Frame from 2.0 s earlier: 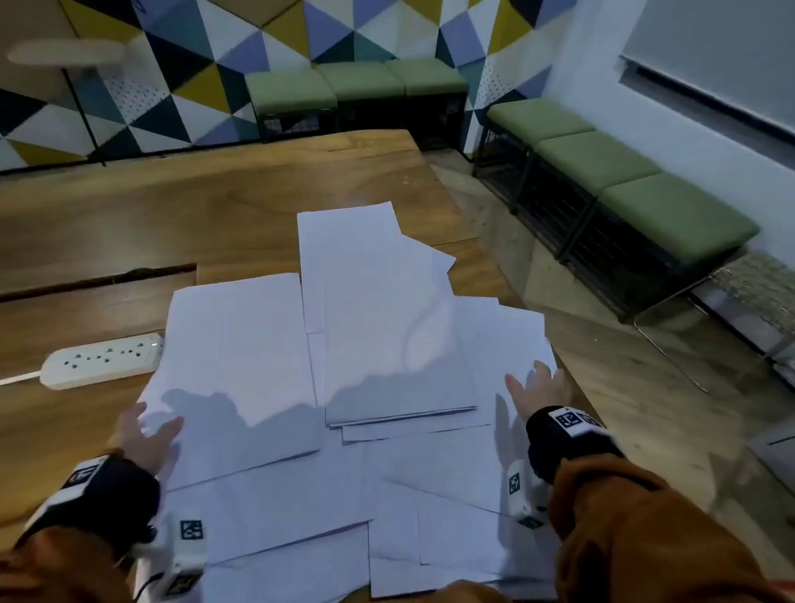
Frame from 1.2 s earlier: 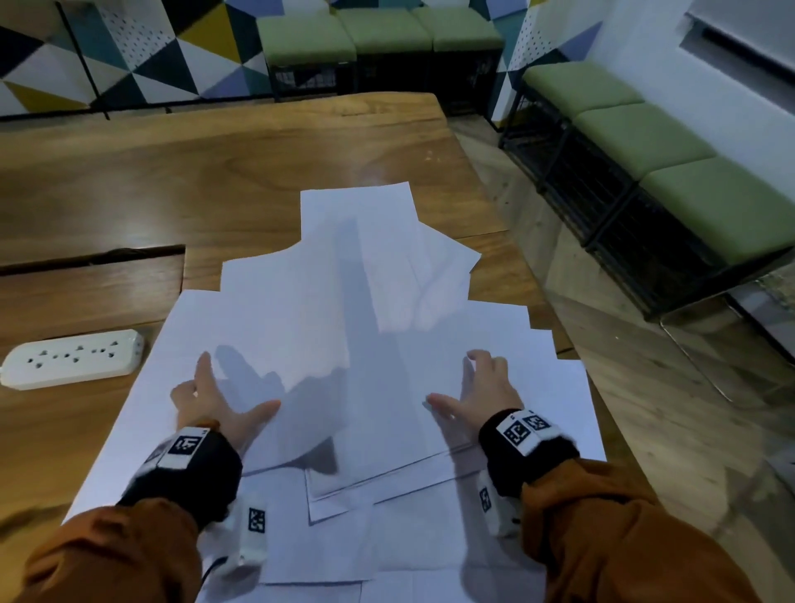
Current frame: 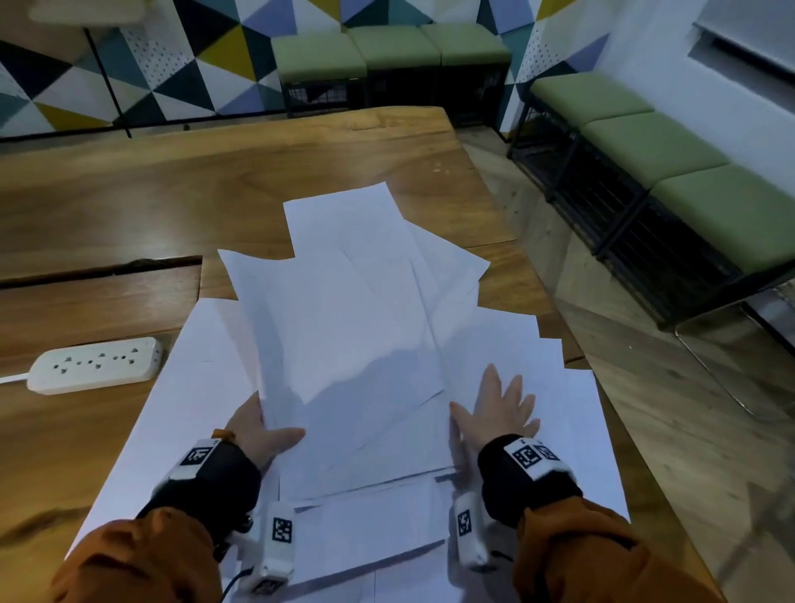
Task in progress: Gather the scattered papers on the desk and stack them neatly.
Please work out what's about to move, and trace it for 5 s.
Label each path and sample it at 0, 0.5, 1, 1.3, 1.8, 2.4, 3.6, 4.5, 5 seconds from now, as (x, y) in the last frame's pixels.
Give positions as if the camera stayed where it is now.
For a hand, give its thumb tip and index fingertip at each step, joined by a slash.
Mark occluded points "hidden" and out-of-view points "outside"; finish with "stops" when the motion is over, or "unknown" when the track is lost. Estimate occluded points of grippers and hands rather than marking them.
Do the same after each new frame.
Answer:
stack of white paper sheets: (360, 398) (369, 397) (378, 397) (395, 398) (403, 382) (408, 373) (394, 384) (383, 427) (383, 430)
left hand: (307, 437)/(301, 404) (307, 480)/(306, 426) (334, 471)/(327, 433) (337, 396)/(326, 407) (312, 284)/(315, 300) (300, 271)/(297, 272) (286, 417)/(271, 413) (320, 469)/(313, 430) (348, 469)/(339, 426)
right hand: (454, 402)/(495, 367) (495, 404)/(518, 366) (470, 369)/(457, 387) (457, 434)/(456, 409) (462, 438)/(457, 419) (469, 440)/(457, 419) (464, 392)/(454, 371) (517, 427)/(541, 416) (455, 433)/(472, 421)

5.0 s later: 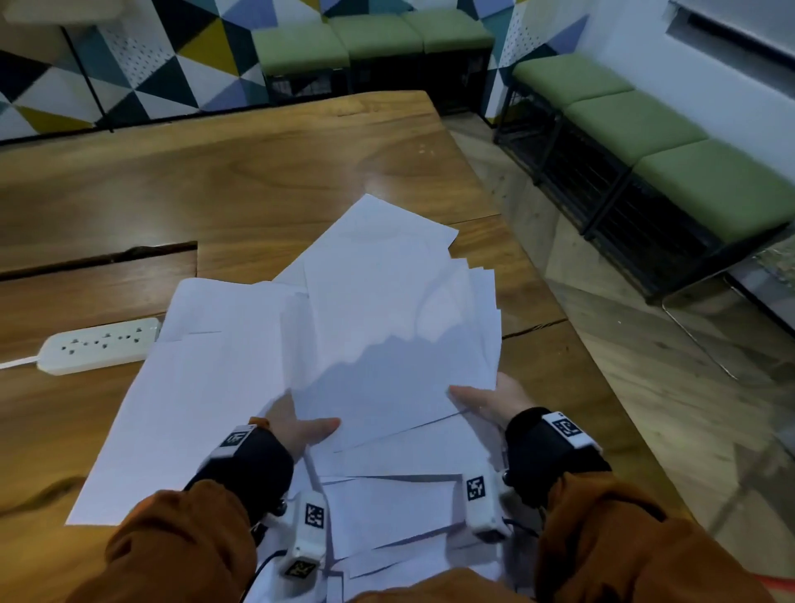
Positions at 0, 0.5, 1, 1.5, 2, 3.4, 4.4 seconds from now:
stack of white paper sheets: (379, 392) (370, 398) (373, 402) (378, 403) (370, 404) (388, 399) (398, 392)
left hand: (347, 423)/(338, 392) (251, 398)/(206, 379) (272, 423)/(222, 412) (274, 420)/(276, 404) (219, 383)/(169, 373) (292, 399)/(277, 386) (316, 366)/(293, 340)
right hand: (446, 391)/(463, 382) (452, 395)/(462, 383) (480, 392)/(480, 385) (479, 393)/(479, 385) (482, 381)/(477, 382) (489, 403)/(473, 378) (478, 408)/(462, 384)

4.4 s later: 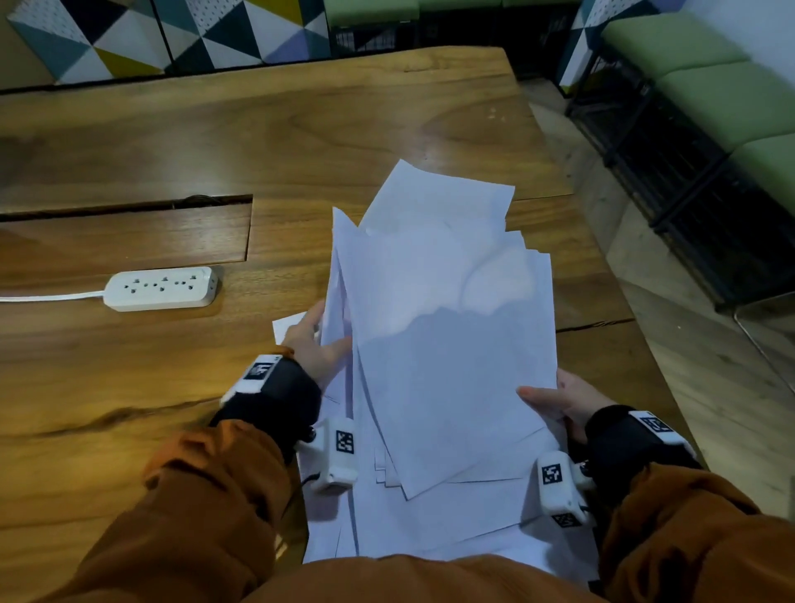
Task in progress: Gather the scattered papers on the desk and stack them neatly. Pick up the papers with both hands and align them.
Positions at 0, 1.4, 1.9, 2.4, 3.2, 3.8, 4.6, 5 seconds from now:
stack of white paper sheets: (441, 373) (441, 369) (438, 374) (441, 383) (442, 382) (427, 385) (429, 334) (510, 65)
left hand: (360, 335)/(339, 305) (331, 310)/(334, 318) (360, 336)/(350, 320) (368, 402)/(371, 384) (354, 347)/(328, 346) (379, 373)/(350, 366) (370, 348)/(362, 328) (364, 250)/(347, 206)
right hand: (527, 403)/(507, 373) (518, 389)/(510, 371) (509, 383)/(510, 376) (517, 385)/(513, 372) (513, 385)/(517, 360) (481, 373)/(501, 376) (503, 366)/(508, 350) (674, 341)/(627, 255)

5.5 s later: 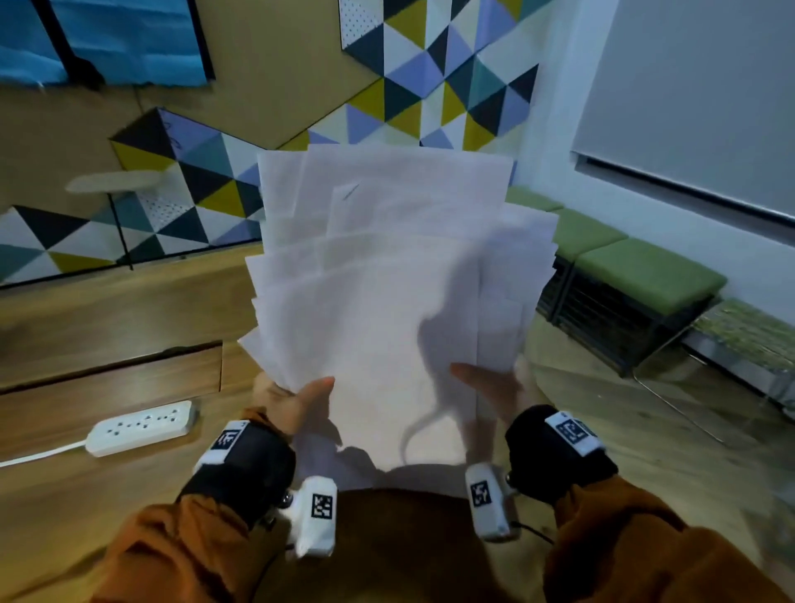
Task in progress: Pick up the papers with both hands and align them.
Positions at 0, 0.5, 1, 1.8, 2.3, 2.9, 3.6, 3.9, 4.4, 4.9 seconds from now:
stack of white paper sheets: (395, 323) (400, 344) (399, 346) (405, 352) (397, 368) (399, 379) (396, 353) (398, 364) (389, 375) (395, 367)
left hand: (340, 383)/(321, 365) (355, 389)/(332, 347) (348, 361)/(333, 342) (363, 375)/(328, 321) (367, 409)/(346, 342) (373, 404)/(342, 342) (347, 352)/(346, 321) (369, 376)/(348, 336) (329, 364)/(332, 350) (347, 348)/(274, 275)
right hand: (451, 365)/(453, 351) (451, 372)/(466, 333) (437, 364)/(448, 342) (465, 305)/(526, 243) (476, 289)/(469, 266) (471, 359)/(459, 361) (455, 346)/(477, 300) (434, 371)/(449, 349) (450, 363)/(461, 333) (457, 340)/(537, 267)

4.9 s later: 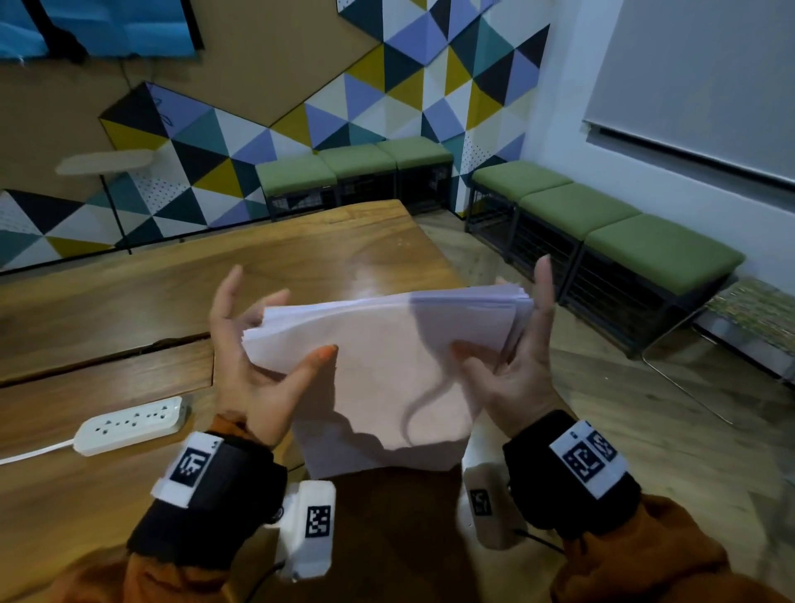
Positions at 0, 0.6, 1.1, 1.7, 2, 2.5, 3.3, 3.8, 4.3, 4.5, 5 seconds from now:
stack of white paper sheets: (385, 375) (394, 371) (389, 369) (330, 349) (331, 346) (393, 388) (387, 428) (391, 425) (392, 419) (392, 414) (393, 421)
left hand: (331, 355)/(247, 272) (324, 344)/(299, 279) (347, 363)/(326, 337) (266, 356)/(262, 368) (276, 366)/(311, 377) (272, 404)/(268, 359) (279, 421)/(257, 371) (276, 406)/(272, 363) (297, 376)/(285, 372) (304, 368)/(282, 372) (300, 363)/(278, 372)
right hand: (455, 343)/(548, 259) (461, 336)/(487, 274) (433, 357)/(449, 331) (433, 415)/(446, 345) (469, 422)/(480, 368) (502, 382)/(511, 370) (517, 410)/(531, 345) (499, 388)/(518, 342) (486, 393)/(516, 347) (495, 402)/(543, 359) (487, 462)/(517, 350)

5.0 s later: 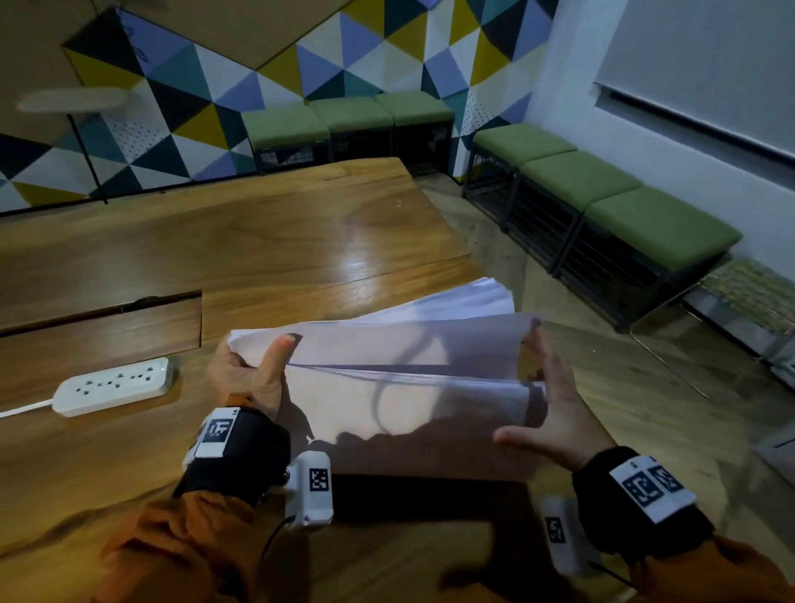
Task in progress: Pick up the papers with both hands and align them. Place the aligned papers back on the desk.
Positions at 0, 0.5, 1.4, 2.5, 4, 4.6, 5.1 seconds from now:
stack of white paper sheets: (397, 392) (395, 395) (394, 383) (393, 364) (404, 472) (392, 464) (385, 315)
left hand: (298, 328)/(274, 337) (259, 347)/(262, 358) (272, 258)/(297, 297) (296, 368)/(272, 340) (279, 440)/(289, 415) (288, 489)/(256, 400) (260, 340)/(244, 333)
right hand: (495, 437)/(530, 322) (485, 396)/(507, 318) (472, 401)/(457, 357) (494, 355)/(516, 313) (476, 425)/(490, 406) (463, 414)/(460, 394) (500, 334)/(514, 308)

